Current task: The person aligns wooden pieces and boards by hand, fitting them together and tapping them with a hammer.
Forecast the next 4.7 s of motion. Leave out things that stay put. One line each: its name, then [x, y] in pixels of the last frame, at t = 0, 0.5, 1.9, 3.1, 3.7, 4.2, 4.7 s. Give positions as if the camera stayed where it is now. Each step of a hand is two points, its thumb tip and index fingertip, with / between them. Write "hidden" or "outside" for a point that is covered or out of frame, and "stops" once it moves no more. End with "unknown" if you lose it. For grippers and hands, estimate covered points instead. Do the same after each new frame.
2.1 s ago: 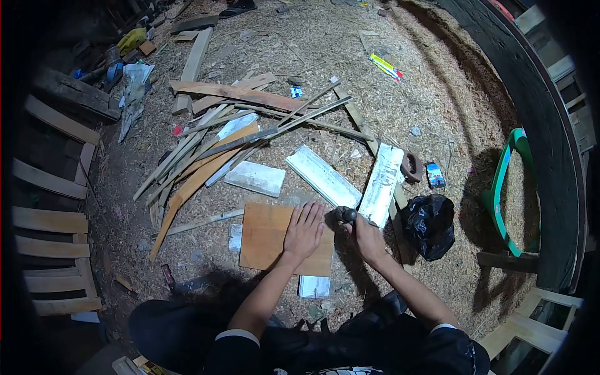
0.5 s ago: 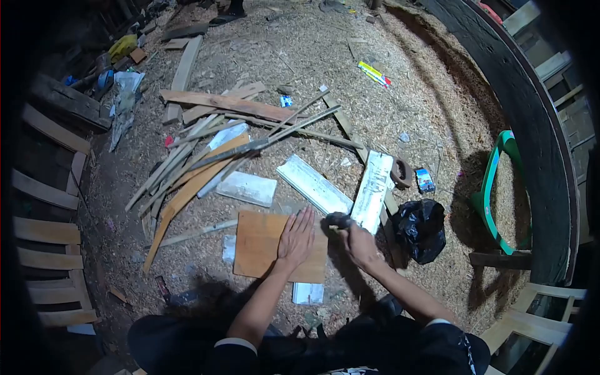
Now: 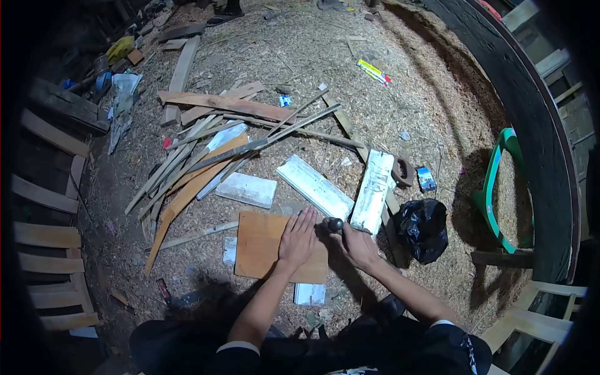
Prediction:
hammer with dark handle: [338, 229] [341, 223] [374, 247] [374, 247] [374, 247] [367, 236] [331, 244]
square brown board with attached white plank: [281, 248] [281, 248] [278, 250] [282, 225] [279, 207] stops
left hand: [313, 233]/[313, 210] [320, 235]/[314, 214] [313, 235]/[301, 216] [317, 249]/[312, 231] [303, 255]/[300, 245] [307, 237]/[307, 218] [300, 228]/[300, 208]
right hand: [338, 240]/[346, 232] [339, 231]/[348, 227] [314, 243]/[326, 211] [338, 244]/[337, 232] [340, 244]/[334, 232] [353, 241]/[358, 219] [330, 249]/[330, 227]

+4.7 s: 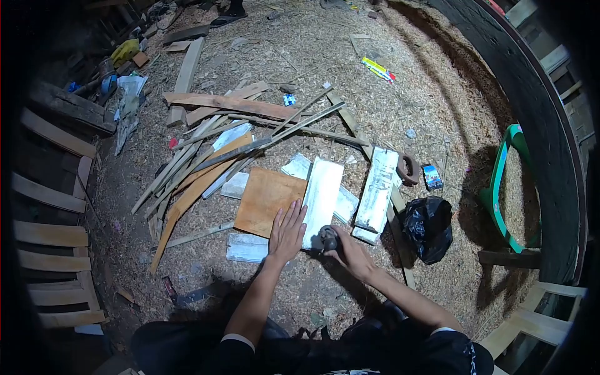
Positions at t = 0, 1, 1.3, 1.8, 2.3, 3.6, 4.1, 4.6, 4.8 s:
hammer with dark handle: [333, 242] [332, 249] [336, 247] [385, 246] [378, 246] stops
square brown board with attached white plank: [284, 203] [287, 201] [287, 201] [292, 198] [292, 198] [284, 233] stops
left hand: [304, 226]/[304, 207] [306, 222]/[306, 202] [305, 222]/[307, 202] [316, 250]/[314, 211] [312, 249]/[319, 228] [315, 214]/[311, 194] [315, 223]/[309, 201] [319, 223]/[317, 203] [320, 223]/[318, 203]
right hand: [334, 248]/[333, 225] [331, 256]/[334, 239] [330, 250]/[336, 229] [363, 241]/[358, 225] [348, 245]/[337, 228] [325, 206]/[330, 199] [325, 225]/[328, 207] stops

